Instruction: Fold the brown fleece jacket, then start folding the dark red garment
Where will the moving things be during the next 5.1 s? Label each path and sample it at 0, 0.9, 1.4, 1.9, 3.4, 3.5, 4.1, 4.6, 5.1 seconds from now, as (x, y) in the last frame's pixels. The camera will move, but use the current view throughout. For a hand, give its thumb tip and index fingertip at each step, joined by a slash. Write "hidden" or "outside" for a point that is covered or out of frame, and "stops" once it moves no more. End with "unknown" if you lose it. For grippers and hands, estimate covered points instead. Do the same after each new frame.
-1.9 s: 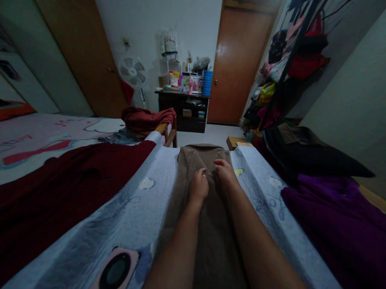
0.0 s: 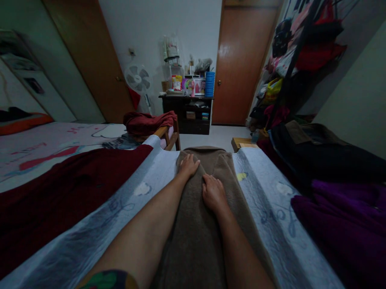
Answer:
brown fleece jacket: (202, 209) (201, 209) (200, 208) (201, 211) (200, 220) (200, 222) (204, 224) (207, 233) (204, 249)
left hand: (198, 160)/(192, 155) (197, 160)/(192, 158) (196, 158)/(195, 160) (196, 163)/(194, 165) (200, 187)/(196, 176) (200, 192)/(197, 180) (208, 239)/(205, 215) (205, 241)/(204, 218) outside
right hand: (204, 184)/(202, 177) (205, 183)/(202, 177) (205, 184)/(201, 178) (205, 183)/(201, 179) (206, 184)/(203, 178) (206, 184)/(203, 179) (206, 185)/(203, 180) (216, 227)/(212, 207) outside/(220, 273)

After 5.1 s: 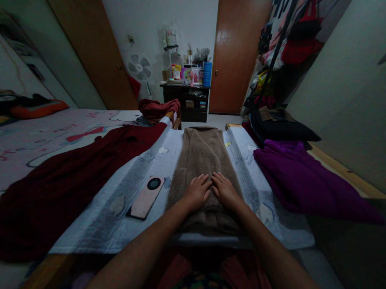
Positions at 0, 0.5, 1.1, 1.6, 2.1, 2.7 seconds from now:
left hand: (209, 192)/(213, 182) (207, 199)/(211, 197) (210, 210)/(211, 203) (211, 236)/(213, 204) (208, 230)/(215, 202) (206, 224)/(209, 197)
right hand: (214, 187)/(211, 178) (216, 192)/(214, 194) (218, 201)/(213, 201) (216, 229)/(212, 201) (219, 233)/(212, 201) (219, 208)/(212, 200)

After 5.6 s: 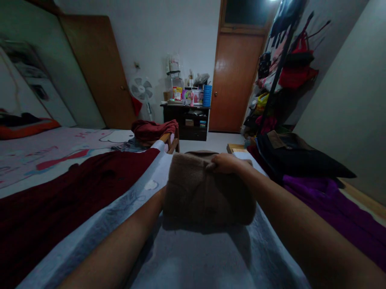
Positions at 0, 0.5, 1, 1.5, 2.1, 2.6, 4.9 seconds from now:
brown fleece jacket: (207, 191) (207, 189) (208, 194) (208, 192) (208, 192) (207, 190) (204, 170)
right hand: (214, 171)/(214, 169) (213, 172)/(215, 161) (239, 185)/(243, 177) (236, 184)/(233, 181) (239, 187)/(237, 187) (238, 187)/(237, 181) (220, 157)/(224, 150)

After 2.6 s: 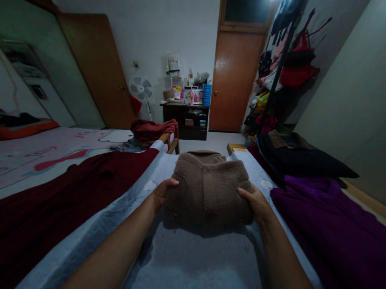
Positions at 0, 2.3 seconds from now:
brown fleece jacket: (207, 191) (204, 171)
left hand: (178, 184)/(188, 182) (187, 158)/(184, 151)
right hand: (239, 188)/(238, 182) (220, 157)/(224, 150)

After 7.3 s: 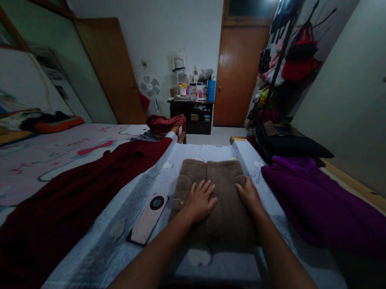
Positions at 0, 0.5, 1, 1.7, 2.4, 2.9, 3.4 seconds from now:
left hand: (217, 199)/(216, 186) (214, 196)/(213, 183) (215, 198)/(212, 184) (200, 181)/(202, 172) (219, 197)/(218, 186) (205, 188)/(206, 180) (187, 184)/(183, 180)
right hand: (237, 183)/(242, 175) (217, 189)/(213, 180) (217, 190)/(214, 181) (209, 181)/(207, 173) (225, 185)/(225, 177) (236, 182)/(243, 172) (238, 188)/(238, 186)

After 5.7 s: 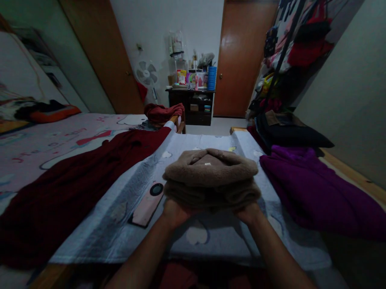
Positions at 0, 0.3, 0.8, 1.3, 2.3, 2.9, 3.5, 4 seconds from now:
brown fleece jacket: (210, 175) (211, 179) (210, 188) (210, 185) (211, 180) (211, 179) (210, 173) (214, 176)
left hand: (183, 184)/(196, 183) (167, 188)/(188, 182) (179, 218)/(155, 199) (201, 213)/(214, 204) (201, 203)/(209, 186) (209, 211)/(218, 180) (201, 191)/(210, 166) unknown
right hand: (237, 182)/(229, 185) (246, 190)/(235, 187) (252, 218)/(264, 197) (232, 216)/(223, 202) (222, 212)/(216, 195) (222, 204)/(219, 179) (222, 189)/(218, 165) (223, 213)/(219, 208)

